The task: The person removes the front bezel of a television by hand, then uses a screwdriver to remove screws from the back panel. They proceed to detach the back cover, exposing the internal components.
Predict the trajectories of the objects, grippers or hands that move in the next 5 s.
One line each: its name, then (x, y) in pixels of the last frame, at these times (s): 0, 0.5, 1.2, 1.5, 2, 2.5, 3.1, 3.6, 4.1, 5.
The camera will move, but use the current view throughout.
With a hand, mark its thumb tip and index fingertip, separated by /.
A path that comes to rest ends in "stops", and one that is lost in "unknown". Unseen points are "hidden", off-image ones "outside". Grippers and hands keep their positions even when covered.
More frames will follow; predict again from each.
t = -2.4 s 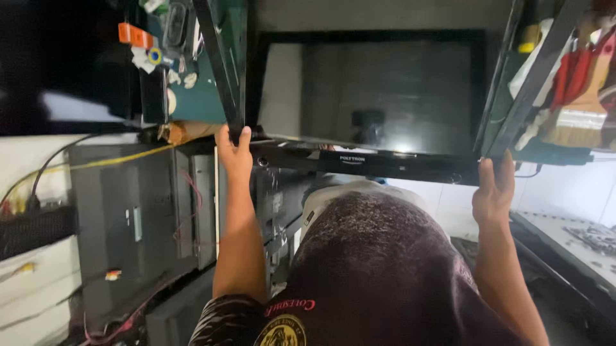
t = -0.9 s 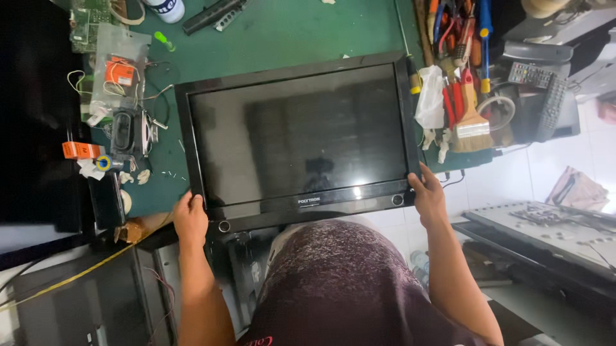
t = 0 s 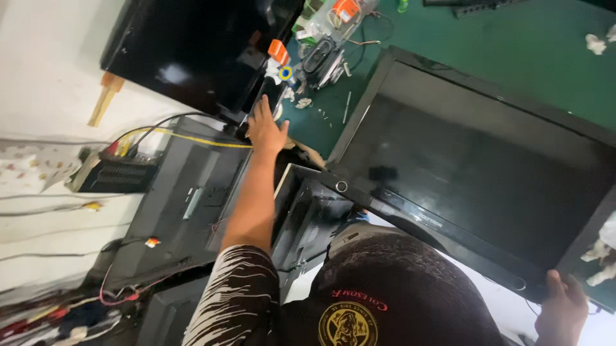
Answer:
black television front bezel: (476, 173) (478, 173) (476, 169) (475, 169) (476, 171) (478, 170) (476, 169) (476, 173) (474, 173) (458, 163)
left hand: (289, 124)/(265, 96) (283, 116)/(266, 95) (351, 128)/(349, 124) (330, 119)/(324, 123) (283, 120)/(260, 99) (279, 106)/(249, 88) (277, 105)/(249, 88) (333, 135)/(332, 133) (349, 144)/(338, 133) (345, 143)/(336, 132)
right hand: (554, 278)/(562, 280) (548, 275)/(560, 279) (569, 254)/(572, 256) (569, 256)/(570, 258) (570, 258)/(562, 262) (570, 263)/(564, 264) (564, 267)/(558, 264) (572, 265)/(566, 263) (559, 249)/(577, 257) (556, 254)/(572, 260)

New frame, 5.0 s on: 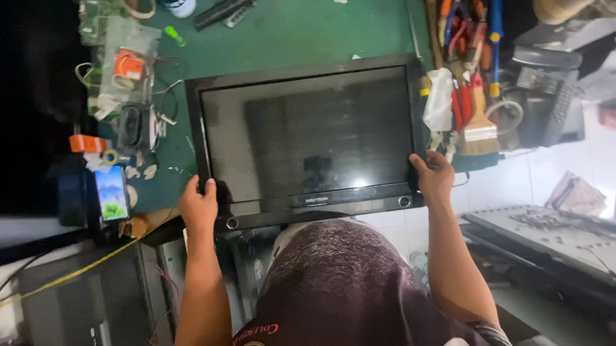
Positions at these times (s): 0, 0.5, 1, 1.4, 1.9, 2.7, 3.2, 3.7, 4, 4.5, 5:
black television front bezel: (308, 140) (306, 139) (305, 137) (305, 138) (324, 141) (323, 139) (323, 138) (324, 137) (302, 141) (304, 136) (317, 143)
left hand: (211, 183)/(198, 178) (209, 184)/(196, 179) (207, 184)/(195, 179) (207, 183)/(193, 179) (205, 182)/(204, 182) (213, 213)/(213, 213) (211, 209)/(215, 213) (226, 206)/(221, 209) (214, 209)/(210, 211) (207, 207)/(205, 212) (213, 201)/(207, 205)
right hand: (413, 161)/(426, 157) (412, 161)/(425, 158) (411, 160)/(427, 156) (410, 160)/(425, 155) (426, 158)/(426, 161) (422, 187)/(423, 182) (421, 189)/(427, 185) (428, 189)/(443, 183) (421, 176)/(422, 176) (425, 160)/(422, 164) (420, 154)/(420, 155)

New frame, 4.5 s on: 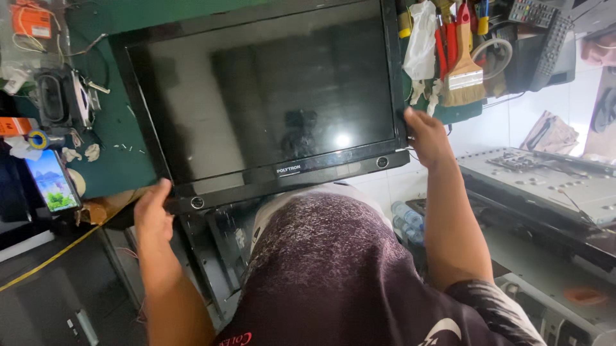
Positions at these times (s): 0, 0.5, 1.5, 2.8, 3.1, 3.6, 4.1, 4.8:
black television front bezel: (268, 96) (284, 104) (232, 108) (240, 109) (239, 107) (242, 105) (242, 105) (269, 97)
left hand: (167, 187)/(166, 193) (172, 181)/(166, 185) (174, 189)/(179, 187) (182, 189)/(186, 185) (184, 191)/(185, 189) (183, 192)/(182, 191) (177, 184)/(184, 184) (185, 187)/(171, 185)
right hand: (406, 115)/(402, 119) (400, 108)/(400, 109) (157, 179)/(167, 171) (160, 181)/(169, 177) (154, 181)/(168, 179) (157, 182)/(165, 179) (156, 167)/(165, 161) (390, 77)/(394, 66)

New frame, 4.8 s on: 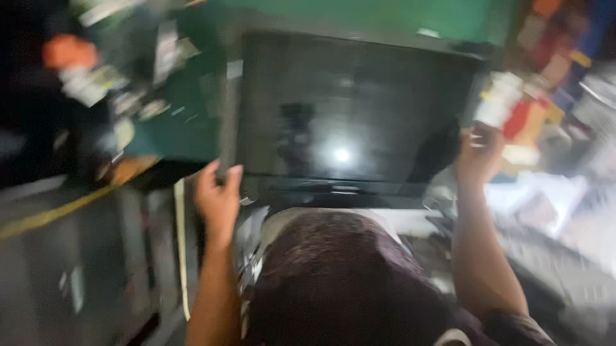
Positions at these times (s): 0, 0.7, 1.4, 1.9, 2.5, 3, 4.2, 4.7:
black television front bezel: (351, 115) (347, 118) (358, 118) (363, 123) (353, 114) (337, 110) (318, 114) (318, 115)
left hand: (236, 173)/(220, 166) (230, 164)/(213, 160) (226, 102)/(190, 93) (230, 27)/(231, 36) (233, 77)/(237, 83) (229, 137)/(232, 141) (243, 176)/(239, 174) (237, 174)/(235, 174)
right hand: (468, 136)/(477, 128) (458, 168)/(462, 168) (481, 107)/(491, 107) (358, 35)/(364, 37) (274, 30)/(290, 30) (250, 42)/(255, 2) (239, 166)/(225, 166) (244, 174)/(225, 176)

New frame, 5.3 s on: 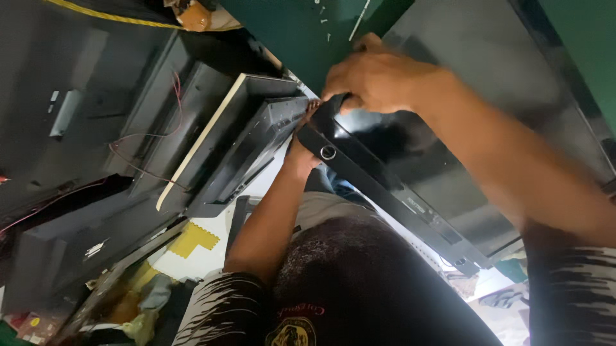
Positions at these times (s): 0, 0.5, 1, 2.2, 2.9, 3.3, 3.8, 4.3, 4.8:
black television front bezel: (467, 120) (473, 124) (479, 121) (473, 117) (469, 131) (472, 133) (475, 136) (488, 146) (486, 147)
left hand: (321, 109)/(330, 105) (336, 121)/(325, 118) (336, 119)/(327, 105) (338, 122)/(326, 106) (328, 104)/(316, 85) (318, 103)/(305, 82) (319, 104)/(310, 84) (327, 106)/(312, 83) (328, 107)/(315, 87)
right hand: (343, 118)/(329, 105) (345, 115)/(329, 99) (354, 111)/(330, 91) (357, 97)/(357, 61) (528, 242)/(527, 252) (531, 242)/(529, 246) (530, 243)/(534, 252) (582, 225)/(577, 248) (585, 230)/(571, 238)

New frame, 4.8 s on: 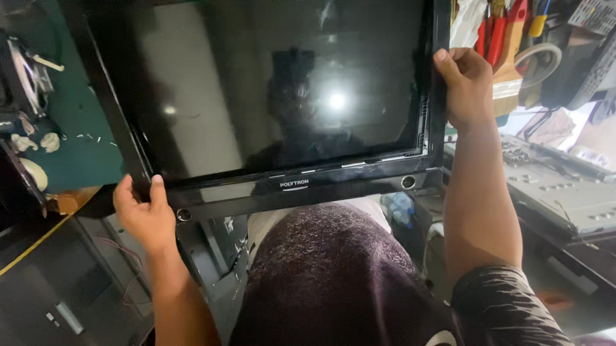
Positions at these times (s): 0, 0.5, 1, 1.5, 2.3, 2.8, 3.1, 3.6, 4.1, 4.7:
black television front bezel: (274, 91) (270, 90) (279, 101) (316, 153) (324, 197) (310, 149) (306, 110) (307, 132) (313, 182) (304, 147)
left hand: (154, 184)/(130, 183) (149, 187)/(121, 185) (155, 202)/(131, 197) (156, 213)/(138, 214) (156, 215)/(137, 210) (159, 212)/(144, 210) (154, 205)/(138, 198) (154, 202)/(138, 198) (156, 200)/(150, 197) (157, 200)/(139, 198)
right hand: (438, 55)/(444, 69) (444, 54)/(466, 45) (454, 92)/(480, 86) (479, 134)/(499, 126) (462, 191)/(478, 149) (423, 173)/(441, 147) (419, 167)/(442, 140) (423, 168)/(441, 147) (431, 167)/(437, 151) (423, 166)/(436, 147)

